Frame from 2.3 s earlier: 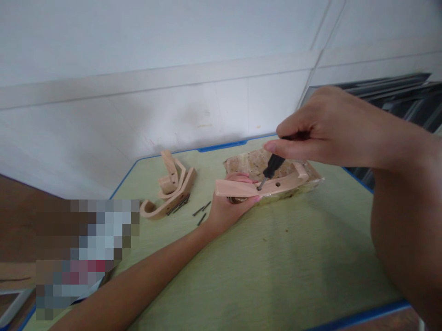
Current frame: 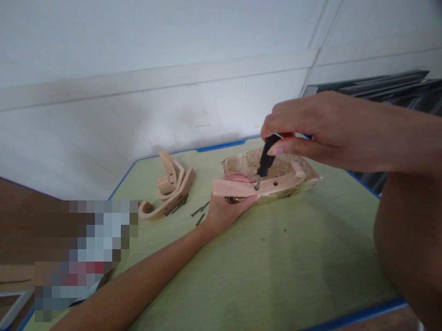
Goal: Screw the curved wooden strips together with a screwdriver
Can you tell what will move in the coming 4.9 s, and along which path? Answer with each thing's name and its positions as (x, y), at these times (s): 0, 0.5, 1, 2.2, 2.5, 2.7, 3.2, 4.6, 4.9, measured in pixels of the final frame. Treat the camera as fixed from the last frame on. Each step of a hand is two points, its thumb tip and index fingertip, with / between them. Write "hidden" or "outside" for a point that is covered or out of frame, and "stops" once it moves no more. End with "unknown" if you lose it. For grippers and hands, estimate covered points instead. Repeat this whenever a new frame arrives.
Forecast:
right hand: (274, 147)/(280, 153) (273, 144)/(300, 149) (265, 143)/(297, 147) (267, 160)/(261, 167) (284, 157)/(260, 164) (281, 149)/(258, 155) (275, 160)/(256, 158) (256, 168)/(264, 153) (255, 165)/(264, 148)

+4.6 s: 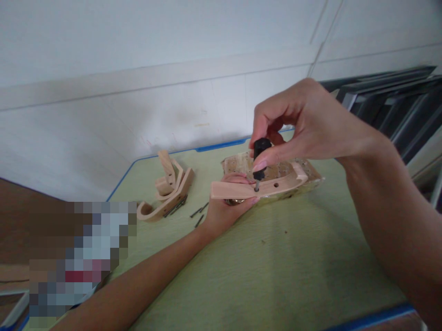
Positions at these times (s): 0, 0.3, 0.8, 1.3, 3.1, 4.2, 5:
right hand: (255, 172)/(264, 155) (254, 168)/(264, 150) (246, 179)/(246, 166) (262, 152)/(243, 161) (249, 185)/(257, 169) (276, 147)/(237, 154) (275, 146)/(254, 153)

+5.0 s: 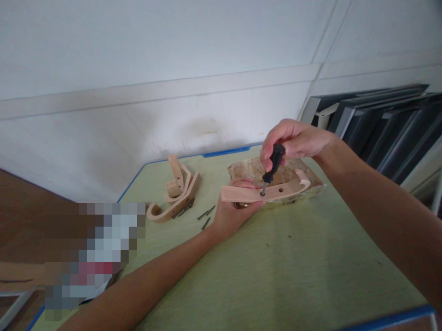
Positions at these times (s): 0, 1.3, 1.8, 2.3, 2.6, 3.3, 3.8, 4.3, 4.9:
black-handled screwdriver: (273, 165) (271, 171) (275, 175) (269, 172) (270, 166) (268, 167) (265, 171) (270, 173) (274, 172)
right hand: (284, 153)/(266, 158) (278, 166)/(269, 164) (275, 178)/(283, 169) (261, 177)/(267, 164) (274, 157)/(260, 156) (275, 156)/(257, 158) (268, 168)/(253, 160) (266, 171)/(263, 157) (261, 183)/(280, 173)

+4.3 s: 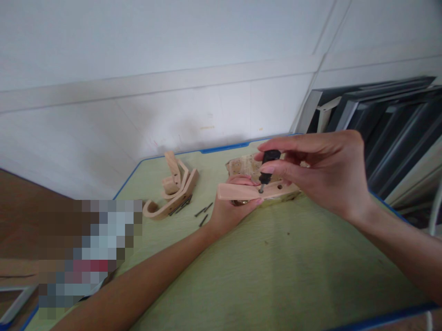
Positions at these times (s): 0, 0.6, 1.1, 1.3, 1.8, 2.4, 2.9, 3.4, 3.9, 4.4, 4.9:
black-handled screwdriver: (267, 169) (272, 169) (273, 163) (269, 160) (268, 164) (270, 164) (266, 166) (267, 169) (270, 172) (269, 163) (264, 161)
right hand: (263, 167)/(260, 152) (257, 181)/(278, 169) (273, 177)/(271, 186) (278, 151)/(263, 172) (284, 154)/(266, 164) (280, 151)/(262, 155) (267, 165)/(259, 155) (262, 169)/(274, 159) (259, 162)/(275, 162) (283, 154)/(260, 161) (271, 150)/(254, 151)

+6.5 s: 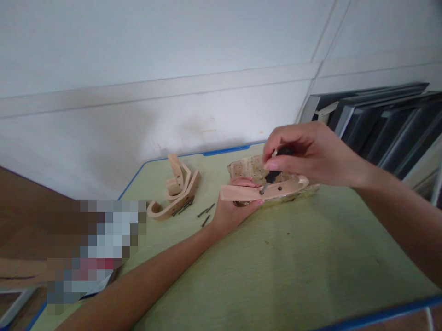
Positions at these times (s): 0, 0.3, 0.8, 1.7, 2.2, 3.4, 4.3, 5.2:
black-handled screwdriver: (274, 172) (262, 166) (259, 166) (264, 173) (262, 169) (262, 168) (267, 173) (321, 152)
right hand: (269, 165)/(270, 164) (274, 163)/(254, 163) (262, 167)/(254, 161) (258, 169)/(279, 166) (250, 169)/(271, 174) (256, 166)/(259, 162) (256, 156)/(275, 162) (349, 123)/(352, 147)

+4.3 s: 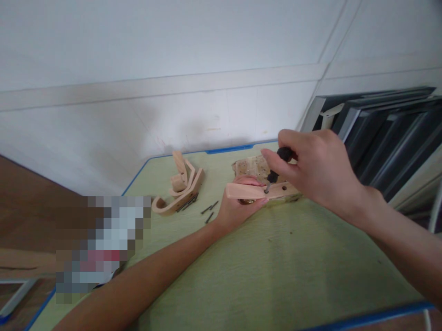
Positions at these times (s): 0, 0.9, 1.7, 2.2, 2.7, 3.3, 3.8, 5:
black-handled screwdriver: (276, 171) (328, 153) (341, 174) (355, 160) (350, 161) (362, 160) (347, 148) hidden
left hand: (266, 200)/(261, 186) (266, 197)/(259, 181) (257, 209)/(246, 161) (183, 203)/(185, 200) (189, 208)/(193, 201) (193, 204)/(194, 205) (190, 197)/(190, 199) (289, 183)/(286, 189)
right hand: (266, 154)/(283, 160) (357, 124)/(359, 148) (379, 138)/(352, 150) (370, 131)/(360, 142) (359, 133)/(350, 143) (375, 124)/(361, 143) (336, 143)/(327, 143) unknown

